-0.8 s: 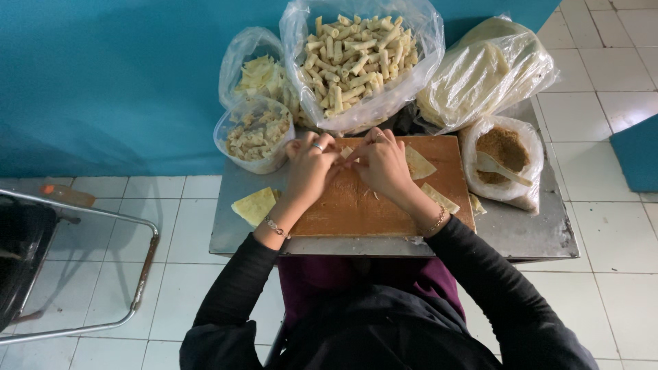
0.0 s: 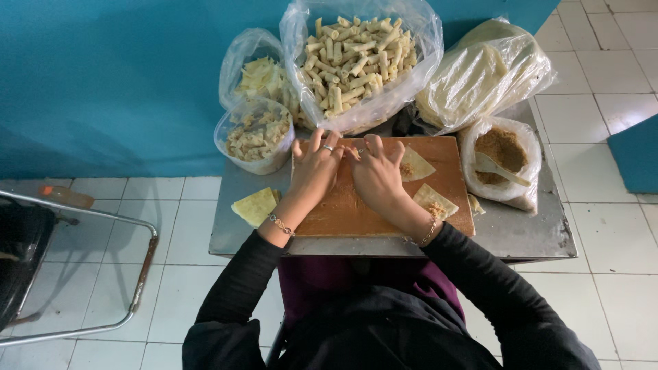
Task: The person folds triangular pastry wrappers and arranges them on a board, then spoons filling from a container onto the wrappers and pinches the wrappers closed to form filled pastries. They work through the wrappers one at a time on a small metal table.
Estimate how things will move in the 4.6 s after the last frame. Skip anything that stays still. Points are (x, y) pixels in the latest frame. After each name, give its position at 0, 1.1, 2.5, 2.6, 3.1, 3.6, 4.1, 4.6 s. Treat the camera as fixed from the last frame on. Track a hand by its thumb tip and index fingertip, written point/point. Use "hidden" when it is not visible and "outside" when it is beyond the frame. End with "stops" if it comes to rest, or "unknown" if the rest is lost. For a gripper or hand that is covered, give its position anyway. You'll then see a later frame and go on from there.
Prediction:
left hand: (334, 164)/(340, 152) (314, 166)/(315, 146) (389, 160)/(392, 146) (397, 161)/(397, 155) (398, 164)/(407, 153) (404, 175)/(401, 172) (402, 165)/(400, 162) (406, 170)/(395, 165)
right hand: (358, 166)/(351, 151) (354, 93)/(358, 102) (417, 165)/(425, 154) (417, 168)/(422, 148) (413, 171)/(415, 138) (414, 183)/(407, 136) (416, 167)/(412, 160) (415, 168)/(412, 164)

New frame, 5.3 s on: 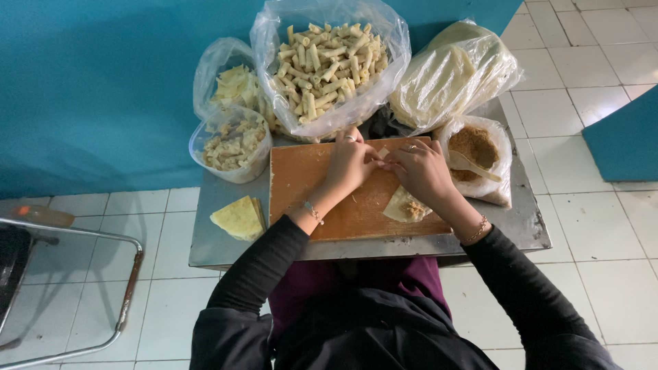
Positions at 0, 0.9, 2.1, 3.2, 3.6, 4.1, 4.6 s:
triangular pastry wrapper with filling: (382, 158) (385, 151) (357, 181) hidden hidden hidden hidden
left hand: (383, 166)/(377, 160) (369, 160)/(372, 154) (342, 192)/(344, 185) (390, 212)/(382, 212) (400, 210)/(398, 202) (407, 209)/(411, 196) (405, 214)/(406, 207)
right hand: (387, 166)/(389, 160) (393, 155)/(383, 152) (357, 182)/(356, 178) (425, 210)/(433, 204) (421, 208)/(429, 194) (414, 213)/(424, 183) (420, 226)/(417, 178)

